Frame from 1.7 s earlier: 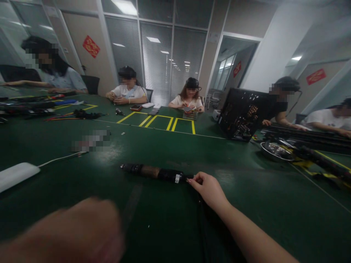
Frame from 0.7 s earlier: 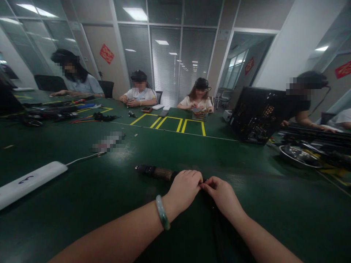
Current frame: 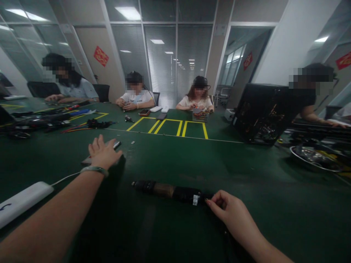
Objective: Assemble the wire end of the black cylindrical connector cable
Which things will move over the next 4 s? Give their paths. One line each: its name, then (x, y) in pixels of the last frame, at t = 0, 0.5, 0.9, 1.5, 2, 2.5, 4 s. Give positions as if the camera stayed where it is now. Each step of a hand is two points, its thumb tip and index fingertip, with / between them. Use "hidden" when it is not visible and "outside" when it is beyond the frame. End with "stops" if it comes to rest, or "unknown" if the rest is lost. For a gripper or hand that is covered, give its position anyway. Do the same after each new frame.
black cylindrical connector cable: (173, 193) (173, 192) (173, 192) (173, 192) (187, 196) (174, 194) (174, 194)
left hand: (123, 151)/(115, 141) (125, 149)/(116, 143) (127, 148)/(119, 145) (126, 149)/(112, 140) (183, 185)/(188, 175) (210, 205)/(211, 202) (208, 204)/(210, 201)
right hand: (209, 201)/(211, 205) (209, 201)/(210, 205) (209, 201)/(211, 205) (209, 201)/(211, 205) (210, 201)/(212, 205) (214, 205)/(212, 206) (214, 206)/(213, 207)

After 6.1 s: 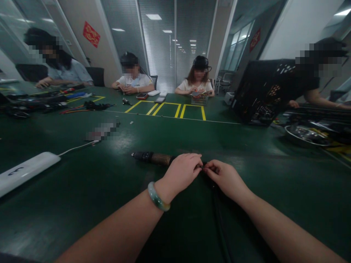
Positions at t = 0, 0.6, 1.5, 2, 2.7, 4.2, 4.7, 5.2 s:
black cylindrical connector cable: (169, 160) (168, 160) (168, 160) (169, 160) (172, 160) outside outside (267, 174)
left hand: (200, 168)/(202, 167) (200, 168)/(202, 166) (201, 169)/(202, 166) (199, 167)/(200, 167) (206, 175)/(208, 156) (209, 184)/(212, 171) (213, 185)/(215, 172) (217, 179)/(218, 154)
right hand: (206, 169)/(204, 170) (206, 169)/(205, 170) (206, 169)/(204, 169) (204, 169)/(204, 169) (205, 169)/(205, 163) outside unknown

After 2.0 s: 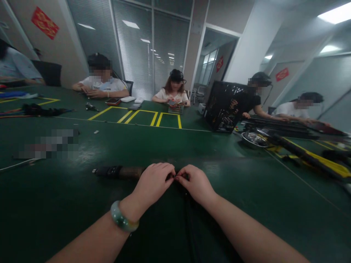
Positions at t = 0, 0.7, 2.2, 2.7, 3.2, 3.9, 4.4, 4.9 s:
black cylindrical connector cable: (140, 173) (143, 172) (332, 194) (283, 185) (229, 175) (142, 173) stops
left hand: (172, 177)/(174, 176) (179, 184)/(181, 165) (182, 192)/(185, 178) (185, 193)/(188, 180) (187, 187)/(189, 162) (179, 176)/(180, 167) (179, 183)/(180, 177) (180, 181)/(180, 178)
right hand: (177, 178)/(178, 178) (178, 178)/(179, 172) outside unknown

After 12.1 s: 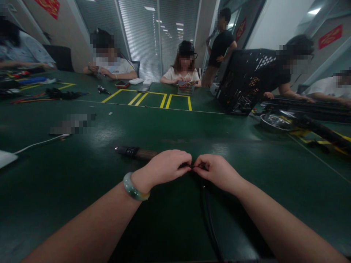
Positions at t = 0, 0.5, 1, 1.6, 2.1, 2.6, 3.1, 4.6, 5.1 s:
black cylindrical connector cable: (152, 156) (152, 156) (152, 156) (153, 155) (152, 155) (150, 154) (149, 153) (145, 157) (145, 157)

